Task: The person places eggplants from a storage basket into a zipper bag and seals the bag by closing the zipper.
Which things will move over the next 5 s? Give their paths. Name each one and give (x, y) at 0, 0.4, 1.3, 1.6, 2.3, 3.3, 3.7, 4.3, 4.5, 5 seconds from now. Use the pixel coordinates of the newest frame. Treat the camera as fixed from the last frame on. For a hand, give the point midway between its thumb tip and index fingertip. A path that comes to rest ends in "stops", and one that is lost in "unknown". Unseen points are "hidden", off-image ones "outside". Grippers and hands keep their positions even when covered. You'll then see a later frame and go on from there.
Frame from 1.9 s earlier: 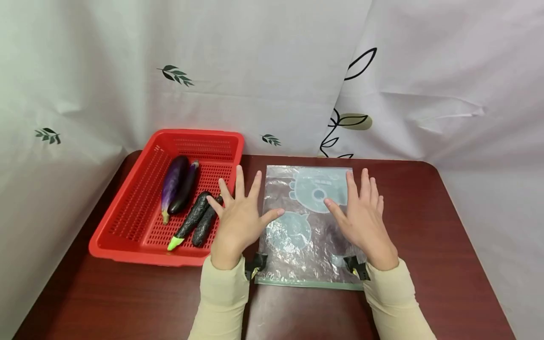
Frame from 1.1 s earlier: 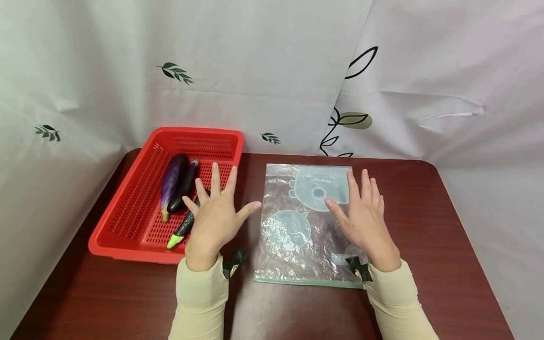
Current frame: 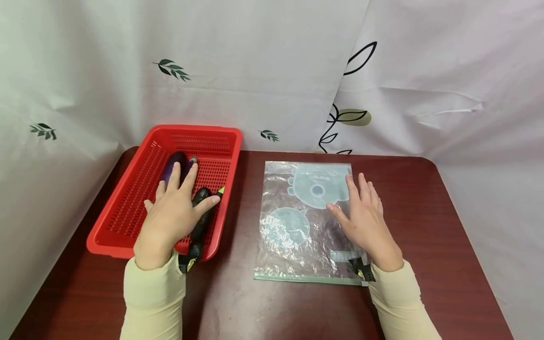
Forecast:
dark eggplant with bright green stem: (196, 210) (196, 210) (196, 210) (196, 210) (196, 210) (195, 210) (195, 210) (191, 208) (187, 207) (182, 203)
left hand: (202, 180) (191, 179) (188, 189) (188, 195) (190, 203) (190, 206) (190, 205) (187, 205) (183, 204) (177, 202)
right hand: (337, 191) (337, 195) (335, 208) (335, 212) (329, 224) (311, 253) (313, 263) (316, 275) (317, 273) (316, 268)

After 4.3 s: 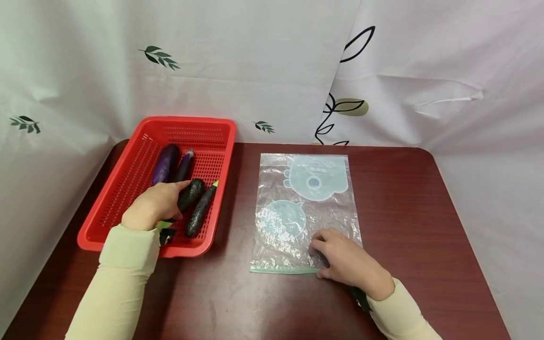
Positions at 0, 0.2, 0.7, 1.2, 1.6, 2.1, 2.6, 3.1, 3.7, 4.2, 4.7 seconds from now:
dark eggplant with bright green stem: (183, 204) (179, 203) (173, 199) (167, 199) (166, 197) (165, 199) (165, 200) (174, 201) (185, 200) (203, 207) (215, 213)
clear zipper bag with blue cartoon print: (305, 212) (305, 212) (305, 210) (305, 204) (306, 200) stops
left hand: (180, 200) (176, 199) (170, 197) (165, 196) (161, 195) (160, 196) (160, 197) (168, 199) (176, 205) (195, 209) (207, 219)
right hand: (313, 268) (314, 266) (313, 261) (315, 250) (312, 243) (314, 241) (309, 238) (308, 236) stops

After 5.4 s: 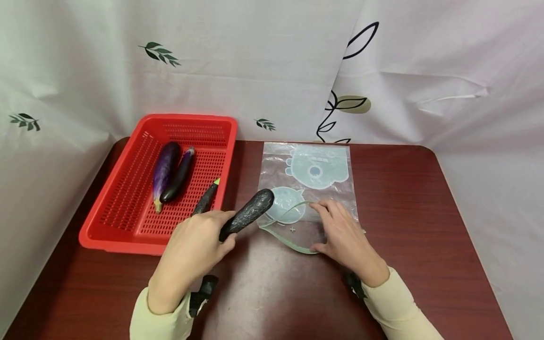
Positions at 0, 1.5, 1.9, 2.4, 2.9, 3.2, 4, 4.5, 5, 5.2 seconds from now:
dark eggplant with bright green stem: (235, 223) (262, 237) (269, 237) (273, 235) (278, 235) (282, 230) (283, 230) (287, 229) stops
left hand: (230, 226) (255, 244) (259, 245) (262, 242) (265, 243) (268, 241) (270, 238) (275, 236) (279, 230) (281, 228)
right hand: (307, 229) (307, 228) (306, 228) (306, 228) (306, 226) (307, 219) (313, 213) stops

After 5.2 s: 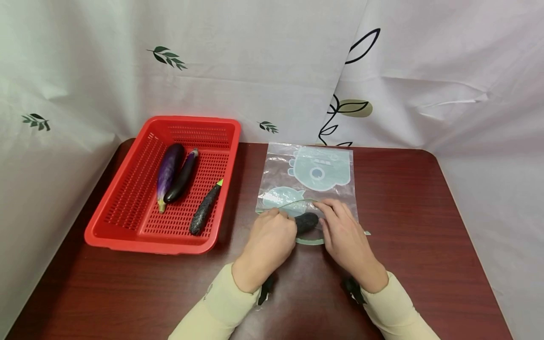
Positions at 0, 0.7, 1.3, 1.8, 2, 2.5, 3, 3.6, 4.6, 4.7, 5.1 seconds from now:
dark eggplant with bright green stem: (292, 229) (300, 224) (307, 222) stops
left hand: (283, 228) (289, 225) (294, 226) (297, 227) (298, 226) (302, 226) (302, 223) (303, 221) (300, 225) (298, 225) (289, 224)

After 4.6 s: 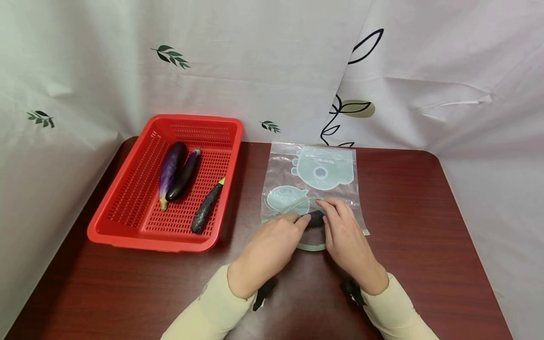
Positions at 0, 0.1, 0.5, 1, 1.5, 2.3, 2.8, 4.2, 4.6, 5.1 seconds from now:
left hand: (301, 225) (299, 224) (290, 223) (271, 214) (240, 199) (210, 193) (203, 191) (201, 195) (202, 201) (201, 205)

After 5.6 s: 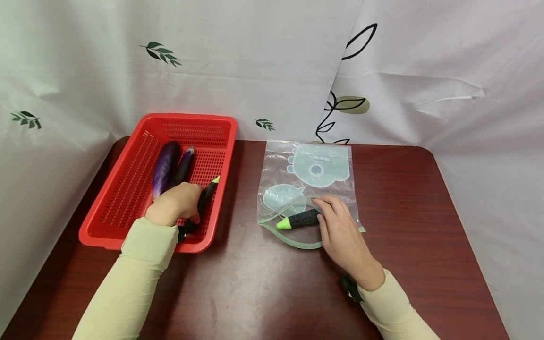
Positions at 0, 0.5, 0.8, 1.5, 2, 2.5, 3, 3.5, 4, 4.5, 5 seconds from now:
dark eggplant with bright green stem: (201, 205) (201, 205) (200, 204) (192, 195) (188, 189) (186, 188) (186, 188) (190, 192) (206, 202) (218, 210) (232, 217)
left hand: (193, 215) (188, 214) (186, 214) (184, 208) (180, 207) (176, 204) (176, 205) (179, 207) (191, 217) (208, 219) (220, 226)

